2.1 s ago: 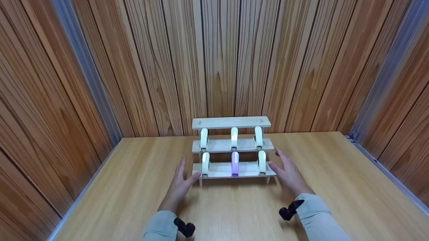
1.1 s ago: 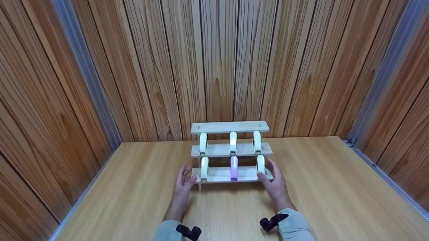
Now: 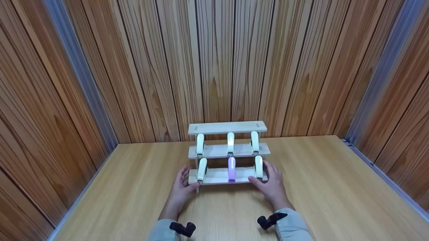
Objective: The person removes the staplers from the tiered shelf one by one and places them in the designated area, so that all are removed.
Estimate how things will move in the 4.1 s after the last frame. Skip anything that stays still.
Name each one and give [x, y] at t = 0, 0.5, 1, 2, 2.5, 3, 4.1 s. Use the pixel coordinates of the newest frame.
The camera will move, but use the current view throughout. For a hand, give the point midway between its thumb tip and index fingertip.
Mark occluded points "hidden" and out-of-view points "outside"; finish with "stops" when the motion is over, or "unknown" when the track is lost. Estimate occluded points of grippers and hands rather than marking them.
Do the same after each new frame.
right hand: [260, 168] [259, 168] [259, 171] [259, 174] [260, 174] [266, 175] [269, 172]

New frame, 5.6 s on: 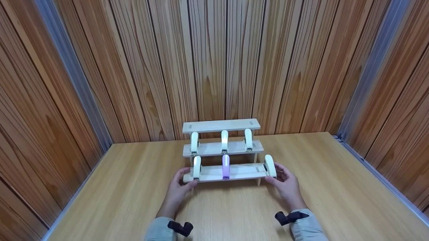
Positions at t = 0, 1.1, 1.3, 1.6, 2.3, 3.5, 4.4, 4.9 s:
right hand: [273, 169] [279, 169] [279, 170] [278, 170] [277, 171] [275, 174] [276, 169] [279, 163]

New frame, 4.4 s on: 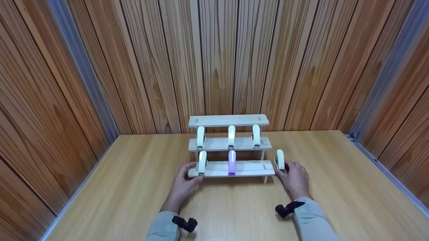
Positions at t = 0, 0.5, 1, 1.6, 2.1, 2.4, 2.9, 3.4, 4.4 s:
right hand: [283, 167] [287, 161] [280, 161] [261, 162] [247, 164] [242, 166] [236, 167] [234, 168] [233, 170]

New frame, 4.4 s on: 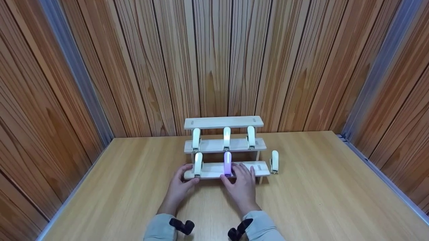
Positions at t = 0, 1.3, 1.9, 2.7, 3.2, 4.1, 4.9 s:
purple stapler: [228, 163] [233, 165] [237, 166] [244, 167] [249, 167] [264, 168] [283, 167]
right hand: [228, 171] [234, 173] [238, 174] [246, 175] [251, 174] [267, 175] [285, 173]

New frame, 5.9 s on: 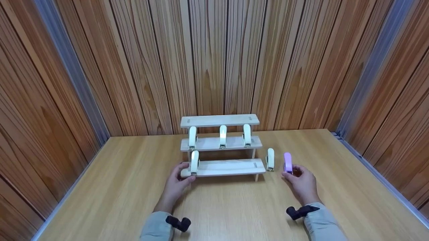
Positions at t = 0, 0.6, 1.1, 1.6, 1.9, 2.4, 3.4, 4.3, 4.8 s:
right hand: [290, 169] [289, 168] [290, 166] [295, 165] [292, 166] [285, 165] [253, 165] [226, 167] [213, 171]

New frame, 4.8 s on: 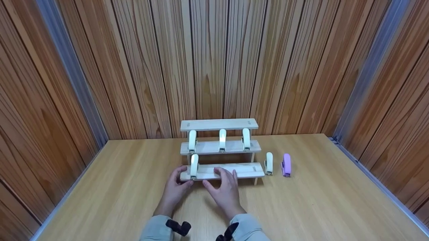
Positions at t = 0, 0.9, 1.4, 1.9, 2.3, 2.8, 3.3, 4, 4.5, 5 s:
pale green stapler: [194, 166] [194, 166] [194, 166] [194, 165] [194, 166] [194, 166] [197, 167] [204, 170] [210, 172] [220, 172]
right hand: [212, 175] [199, 173] [197, 173] [196, 173] [196, 173] [196, 173] [198, 174] [205, 178] [212, 180] [222, 179]

